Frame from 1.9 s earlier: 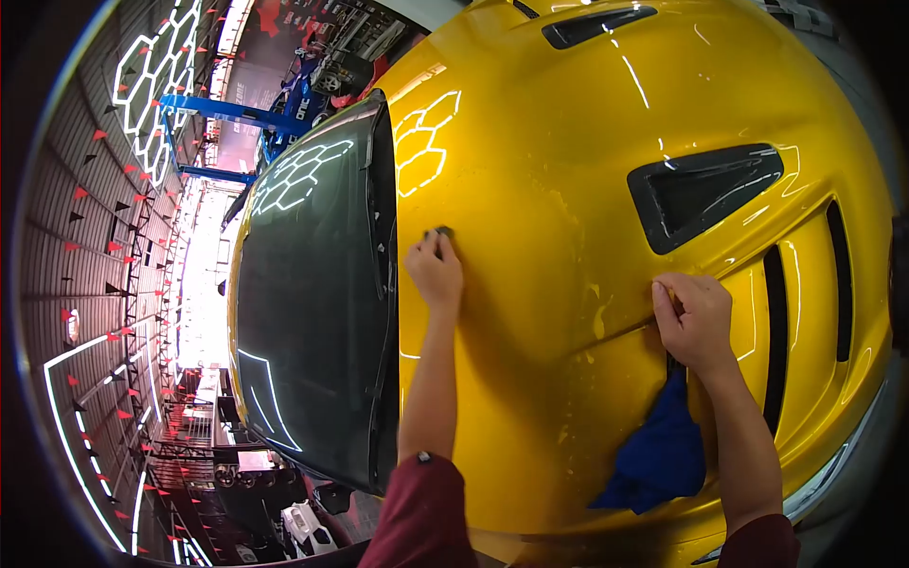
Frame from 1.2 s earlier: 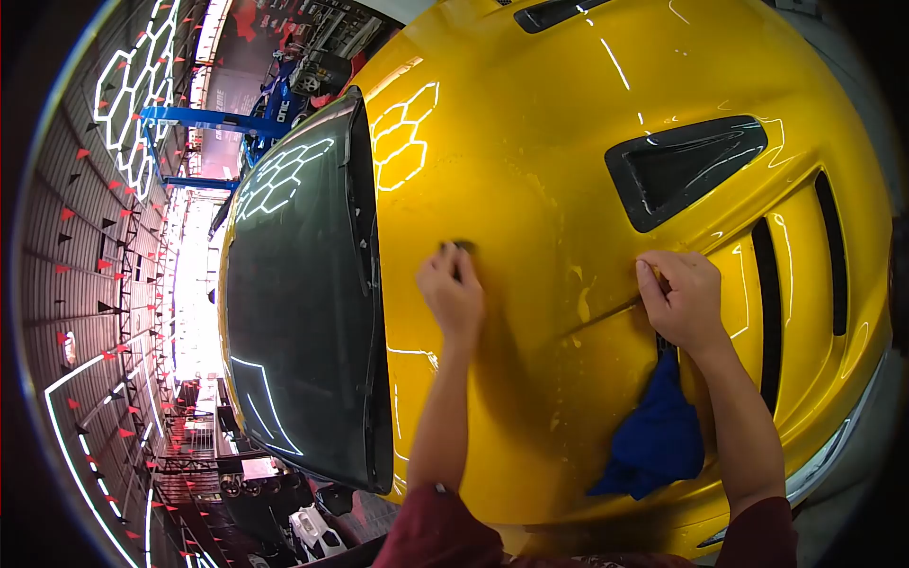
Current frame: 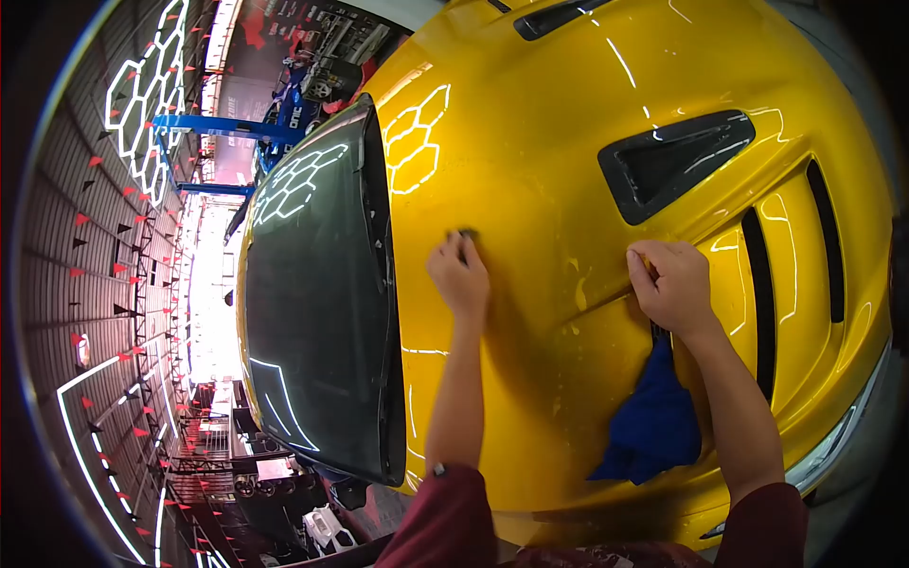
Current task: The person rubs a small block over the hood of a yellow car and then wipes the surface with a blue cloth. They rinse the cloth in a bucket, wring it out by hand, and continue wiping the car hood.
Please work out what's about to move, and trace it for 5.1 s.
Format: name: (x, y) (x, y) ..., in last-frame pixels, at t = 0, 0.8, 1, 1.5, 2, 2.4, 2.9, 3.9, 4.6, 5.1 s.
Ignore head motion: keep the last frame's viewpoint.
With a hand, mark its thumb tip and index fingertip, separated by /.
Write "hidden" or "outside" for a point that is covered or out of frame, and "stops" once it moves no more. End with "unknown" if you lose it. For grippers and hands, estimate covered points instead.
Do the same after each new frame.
small dark sanding block: (464, 239) (446, 277) (423, 225) (443, 210) (459, 212) (490, 212) (531, 208) (464, 430) (460, 493) (458, 472)
left hand: (466, 240)/(457, 234) (451, 281)/(440, 274) (424, 227)/(417, 223) (447, 218)/(439, 215) (464, 215)/(454, 212) (492, 213)/(482, 205) (538, 213)/(530, 200) (477, 432)/(453, 415) (449, 495)/(451, 475) (450, 459)/(464, 440)
right hand: (637, 255)/(638, 255) (632, 258)/(633, 257) (631, 255)/(632, 253) (635, 256)/(636, 254) (638, 255)/(638, 256) (638, 256)/(640, 259) (638, 257)/(642, 260) (511, 417)/(506, 378) (468, 506)/(459, 478) (457, 486)/(447, 476)

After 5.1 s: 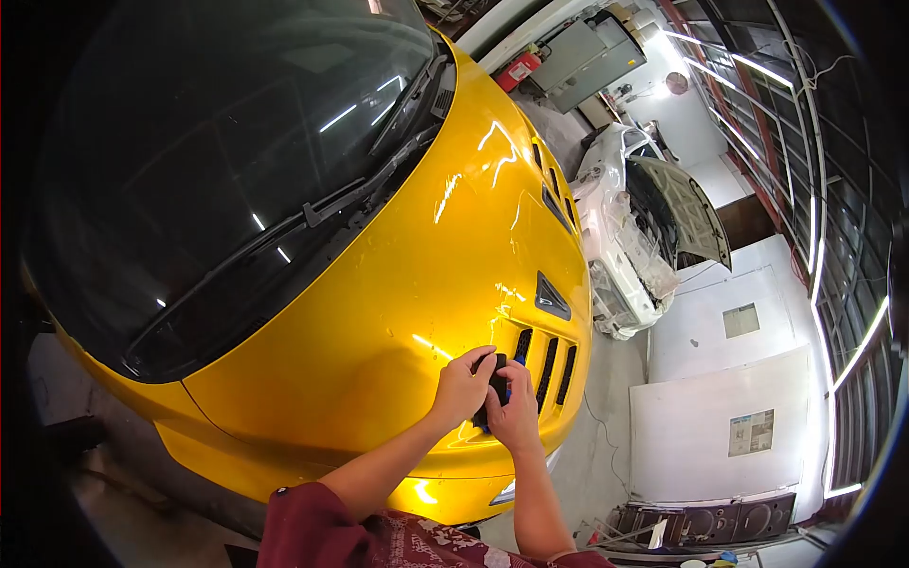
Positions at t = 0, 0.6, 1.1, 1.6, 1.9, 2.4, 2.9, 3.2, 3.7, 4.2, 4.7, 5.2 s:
small dark sanding block: (491, 373) (478, 325) (454, 272) (453, 195) (444, 226) (451, 176) (440, 203) (434, 219) (431, 263) (430, 225) (443, 202) (458, 172)
left hand: (491, 359)/(491, 349) (482, 321)/(473, 301) (376, 198)/(374, 196) (379, 206)/(374, 210) (381, 207)/(376, 213) (382, 209)/(377, 214) (382, 208)/(377, 213) (382, 209)/(376, 213) (385, 212)/(379, 213) stops
right hand: (484, 388)/(503, 371) (469, 336)/(485, 320) (446, 281)/(459, 261) (447, 202)/(452, 196) (441, 232)/(443, 222) (448, 180)/(452, 172) (434, 205)/(438, 196) (431, 222)/(432, 210) (432, 271)/(430, 254) (431, 233)/(430, 218) (441, 208)/(443, 196) (456, 177)/(459, 169)

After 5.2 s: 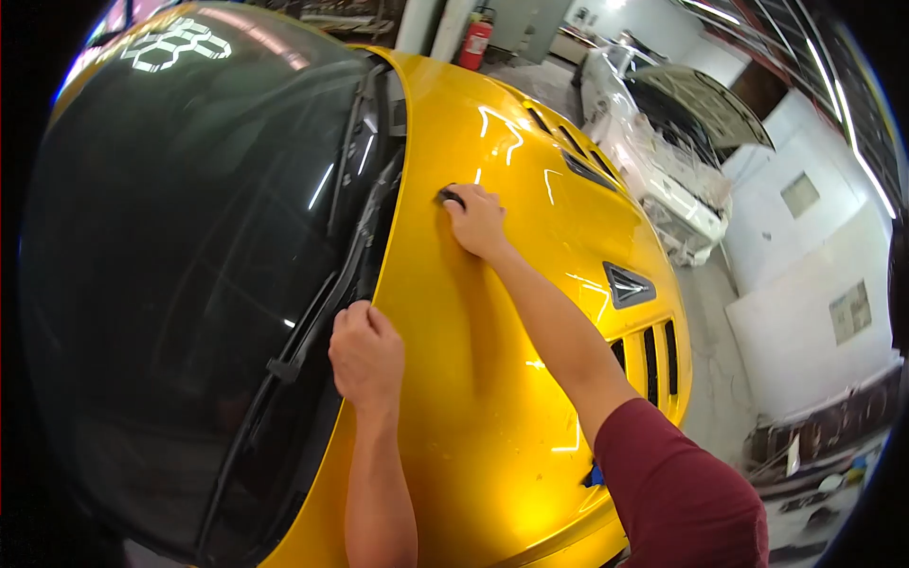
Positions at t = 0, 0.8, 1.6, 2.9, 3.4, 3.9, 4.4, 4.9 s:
small dark sanding block: (450, 197) (543, 264) (644, 509) outside outside outside outside outside
blue cloth: (595, 474) (595, 474) (595, 474) outside outside outside outside outside
left hand: (368, 309)/(368, 311) (370, 314)/(370, 315) (386, 311)/(381, 303) outside outside outside outside outside
right hand: (450, 205)/(450, 192) (539, 269)/(546, 260) (641, 519)/(645, 503) outside outside outside outside outside

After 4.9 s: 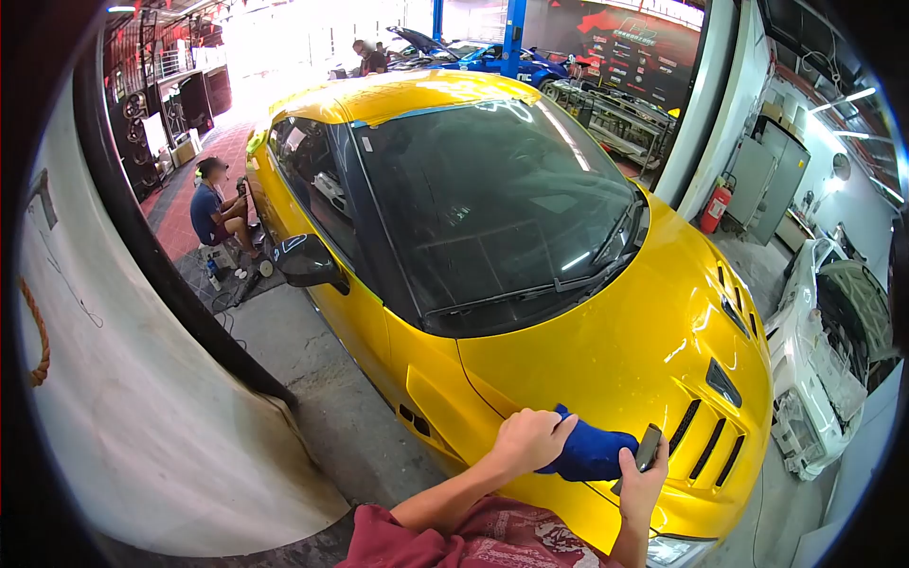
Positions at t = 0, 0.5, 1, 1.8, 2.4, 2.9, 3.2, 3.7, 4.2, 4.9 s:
small dark sanding block: (645, 453) (640, 469) (666, 456) (587, 471) (668, 448) (702, 458) (689, 483) stops
blue cloth: (585, 450) (598, 438) (588, 448) (569, 428) (633, 436) (600, 404) (600, 397) (641, 369) (666, 337) (664, 300)
left hand: (574, 421)/(552, 434) (619, 426)/(629, 438) (590, 419)/(587, 413) (611, 429)/(620, 412) (672, 452)/(681, 440) (620, 419)/(620, 414) (616, 408)/(616, 406) (657, 380)/(655, 378) (680, 339)/(679, 336) (671, 303)/(671, 299)
right hand: (624, 453)/(651, 432) (619, 469)/(659, 449) (635, 467)/(661, 434) (572, 488)/(585, 442) (661, 445)/(666, 422) (699, 449)/(704, 449) (683, 476)/(695, 475) (675, 480)/(691, 481) stops

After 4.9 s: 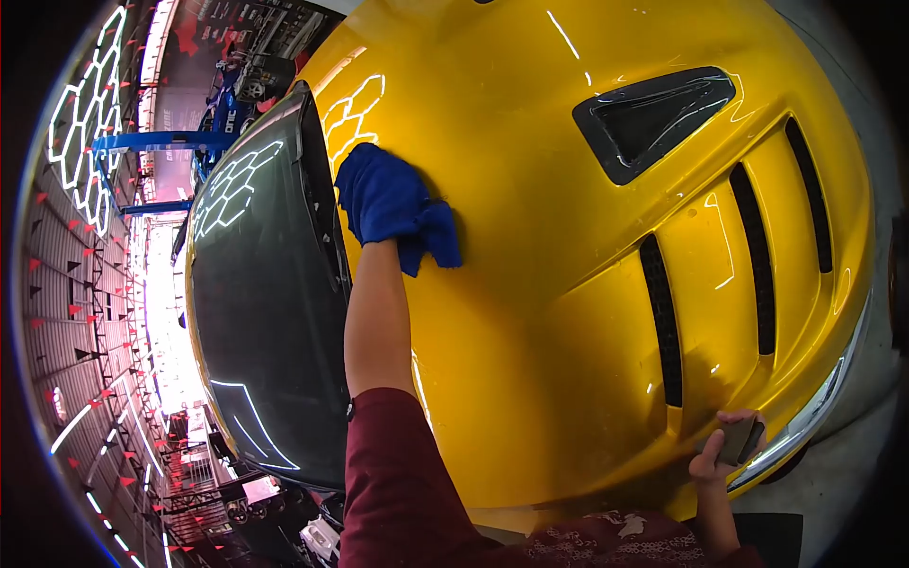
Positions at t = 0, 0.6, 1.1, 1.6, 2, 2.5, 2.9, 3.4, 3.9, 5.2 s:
small dark sanding block: (739, 440) (736, 429) (736, 431) (733, 434) (730, 431) (728, 440) (729, 435) (731, 437) (733, 435) (731, 423)
blue cloth: (395, 204) (413, 323) (437, 550) (426, 458) (405, 517) (433, 489) (467, 370) (496, 251) (452, 156) (436, 378)
left hand: (407, 182)/(398, 180) (419, 312)/(414, 309) (460, 533)/(464, 516) (475, 473)/(482, 459) (417, 537)/(425, 527) (453, 464)/(442, 455) (500, 356)/(478, 333) (536, 244)/(512, 206) (488, 143)/(480, 121) (454, 356)/(424, 340)

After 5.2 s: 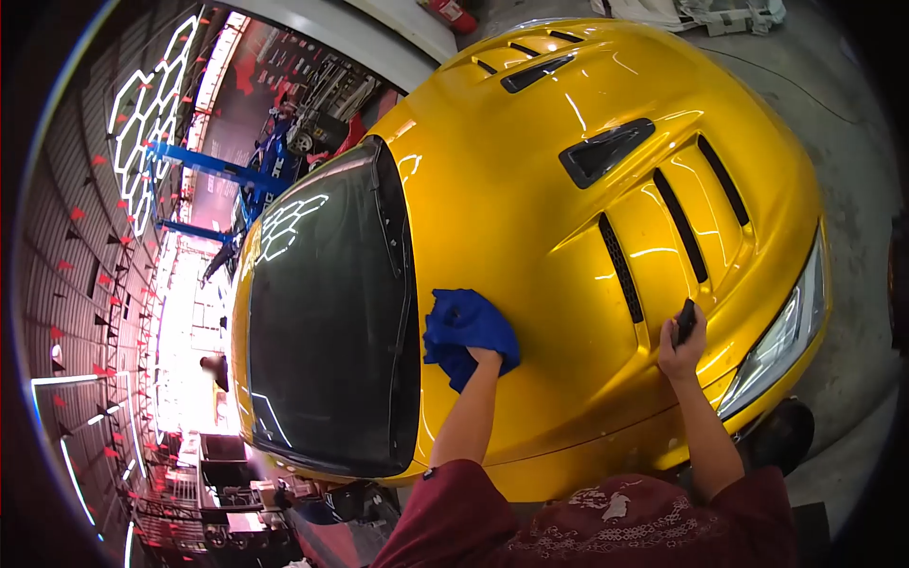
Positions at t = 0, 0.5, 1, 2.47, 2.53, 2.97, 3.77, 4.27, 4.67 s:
blue cloth: (469, 335) (494, 318) (507, 228) (483, 318) (482, 312) (482, 226) (508, 304) (475, 282) (434, 244)
left hand: (484, 317)/(463, 305) (517, 309)/(500, 288) (528, 218)/(518, 198) (502, 311)/(492, 289) (498, 302)/(490, 280) (492, 213)/(489, 195) (534, 311)/(530, 288) (490, 270)/(487, 256) (431, 219)/(427, 210)

